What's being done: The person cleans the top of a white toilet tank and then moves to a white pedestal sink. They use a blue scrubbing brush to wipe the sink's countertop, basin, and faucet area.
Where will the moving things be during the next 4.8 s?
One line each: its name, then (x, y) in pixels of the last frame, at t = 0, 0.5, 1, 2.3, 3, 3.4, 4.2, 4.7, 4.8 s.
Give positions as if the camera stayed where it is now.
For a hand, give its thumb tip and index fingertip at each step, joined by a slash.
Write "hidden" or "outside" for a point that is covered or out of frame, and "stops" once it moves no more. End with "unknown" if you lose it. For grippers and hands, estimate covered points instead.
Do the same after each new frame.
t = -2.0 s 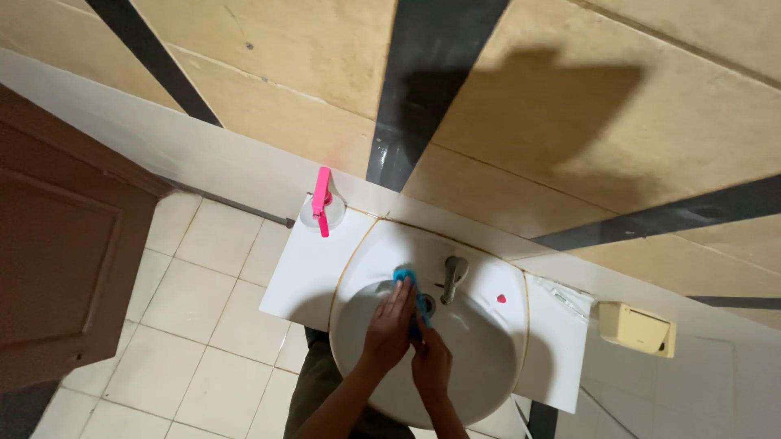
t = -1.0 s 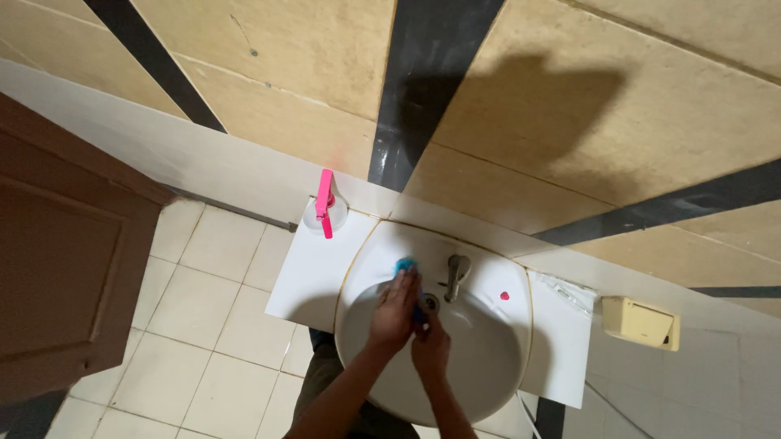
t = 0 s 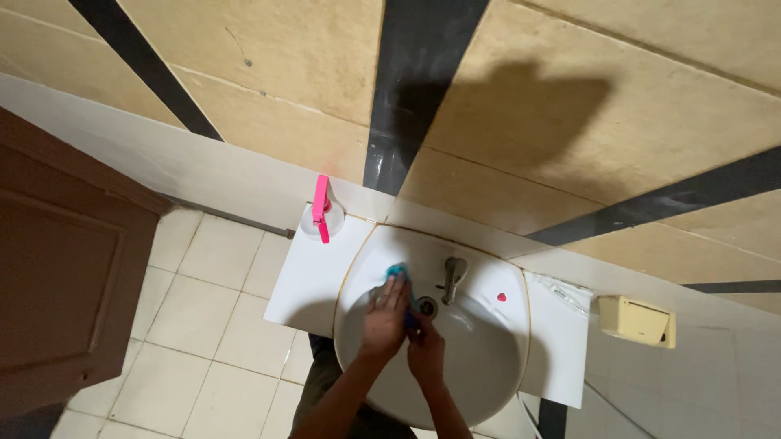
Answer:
blue scrubbing brush: (404, 296) (422, 297) (412, 298) (423, 329) (426, 339) (396, 328) (402, 327) (403, 331) (399, 325)
left hand: (405, 315)/(405, 280) (421, 313)/(421, 280) (412, 319)/(422, 289) (418, 332)/(421, 314) (405, 352)/(406, 323) (328, 378)/(321, 343) (369, 362)/(366, 336) (420, 341)/(399, 319) (422, 339)/(400, 318)
right hand: (414, 329)/(414, 310) (426, 332)/(428, 311) (417, 330)/(419, 313) (435, 341)/(425, 335) (442, 366)/(431, 359) (403, 359)/(398, 351) (423, 332)/(413, 320) (427, 328)/(416, 319) (426, 326)/(415, 315)

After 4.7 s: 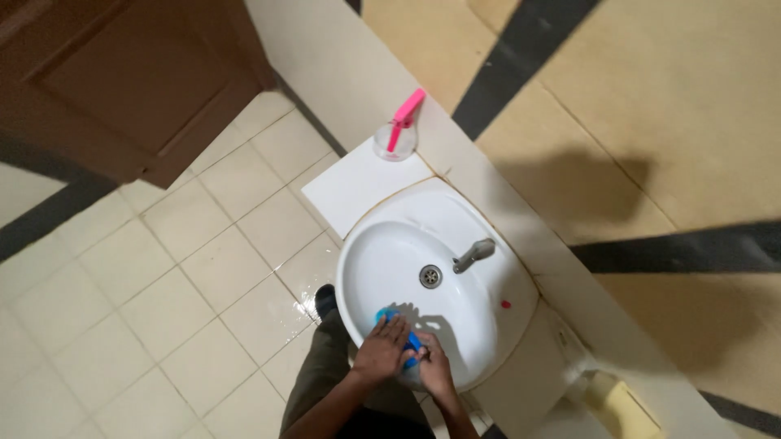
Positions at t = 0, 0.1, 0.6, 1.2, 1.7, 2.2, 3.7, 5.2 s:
blue scrubbing brush: (402, 337) (401, 330) (389, 306) (396, 337) (391, 336) (410, 354) (424, 328) (407, 314)
left hand: (413, 352)/(406, 324) (415, 352)/(407, 323) (393, 333)/(396, 307) (388, 357)/(403, 333) (379, 355)/(400, 331) (395, 371)/(417, 351) (409, 350)/(429, 322) (398, 335)/(411, 304)
right hand: (420, 349)/(416, 335) (419, 348)/(416, 332) (401, 333)/(401, 326) (411, 360)/(412, 342) (404, 362)/(403, 348) (423, 382)/(423, 367) (425, 358)/(431, 341) (418, 341)/(418, 321)

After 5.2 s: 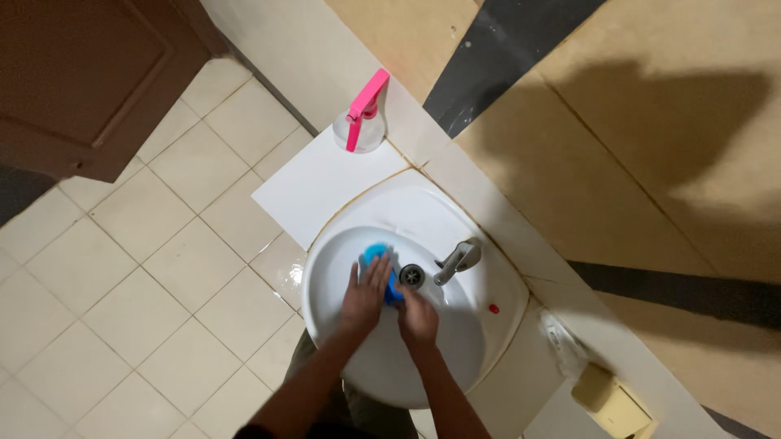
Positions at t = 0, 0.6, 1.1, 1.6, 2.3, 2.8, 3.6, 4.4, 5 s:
blue scrubbing brush: (384, 274) (396, 316) (371, 273) (376, 311) (377, 315) (334, 278) (367, 318) (371, 325) (378, 319)
left hand: (379, 297)/(388, 263) (376, 338)/(401, 296) (367, 285)/(378, 253) (385, 334)/(381, 300) (372, 332)/(380, 301) (356, 303)/(344, 272) (371, 336)/(373, 307) (372, 341)/(379, 311) (382, 321)/(387, 305)
right hand: (400, 302)/(396, 282) (410, 341)/(409, 319) (388, 298)/(386, 279) (398, 337)/(389, 317) (406, 335)/(389, 315) (362, 300)/(355, 286) (388, 340)/(383, 324) (392, 346)/(384, 328) (390, 342)/(390, 327)

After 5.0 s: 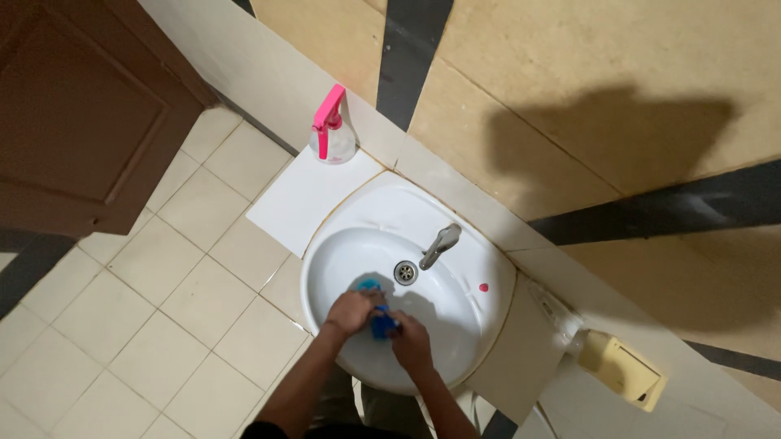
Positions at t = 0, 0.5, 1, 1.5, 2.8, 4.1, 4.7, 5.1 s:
blue scrubbing brush: (377, 310) (375, 279) (377, 291) (371, 300) (368, 255) (384, 277) (356, 250) (388, 283)
left hand: (381, 311)/(384, 296) (376, 283)/(382, 271) (377, 288)/(381, 283) (368, 297)/(375, 290) (363, 268)/(372, 246) (380, 296)/(388, 265) (360, 271)/(362, 245) (386, 296)/(393, 270)
right hand: (391, 329)/(389, 315) (388, 300)/(386, 282) (387, 311)/(391, 296) (391, 308)/(384, 295) (385, 275)/(382, 256) (407, 290)/(399, 274) (377, 271)/(372, 252) (408, 301)/(403, 283)

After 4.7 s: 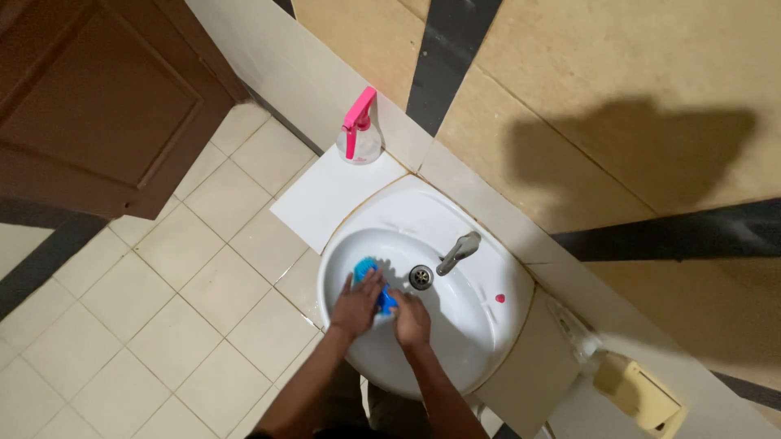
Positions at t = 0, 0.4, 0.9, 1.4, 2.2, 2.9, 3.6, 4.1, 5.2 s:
blue scrubbing brush: (376, 287) (404, 324) (366, 316) (384, 338) (352, 324) (418, 341) (448, 357) (449, 403) (458, 268)
left hand: (378, 308)/(383, 281) (401, 338)/(411, 311) (373, 331)/(376, 308) (380, 345)/(392, 326) (356, 322)/(358, 306) (406, 347)/(423, 326) (430, 372)/(457, 349) (406, 422)/(446, 391) (445, 296)/(453, 258)
right hand: (395, 310)/(392, 291) (423, 347)/(419, 328) (389, 333)/(385, 316) (409, 351)/(403, 337) (372, 334)/(370, 319) (432, 355)/(433, 335) (455, 387)/(458, 367) (438, 416)/(446, 405) (469, 288)/(465, 273)

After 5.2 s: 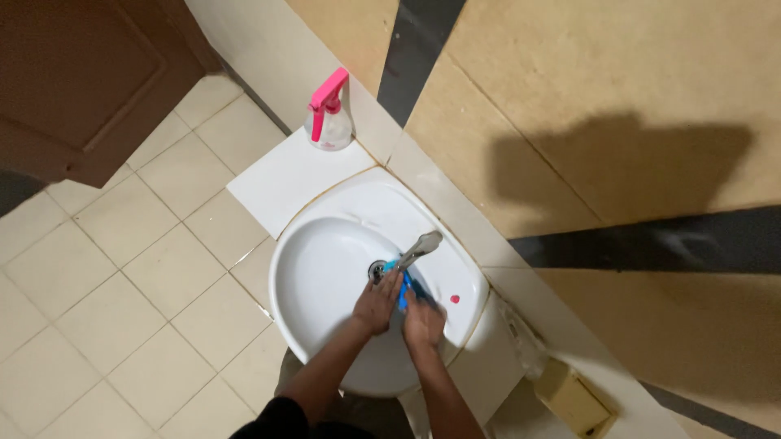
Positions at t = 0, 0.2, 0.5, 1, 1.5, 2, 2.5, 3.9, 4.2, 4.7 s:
blue scrubbing brush: (403, 283) (407, 310) (415, 320) (422, 293) (430, 329) (423, 274) (436, 315) (416, 340) (415, 322) (396, 326)
left hand: (387, 310)/(400, 273) (393, 343)/(406, 297) (393, 350)/(413, 306) (403, 316)/(418, 281) (404, 366)/(429, 316) (403, 310)/(415, 267) (412, 350)/(435, 302) (394, 366)/(419, 325) (393, 341)/(416, 312) (369, 349)/(391, 316)
right hand: (411, 305)/(409, 289) (415, 343)/(412, 322) (418, 343)/(419, 328) (429, 310)/(428, 306) (427, 354)/(431, 341) (429, 304)/(423, 289) (425, 339)/(436, 324) (412, 366)/(420, 348) (415, 349)/(419, 330) (408, 355)/(405, 339)

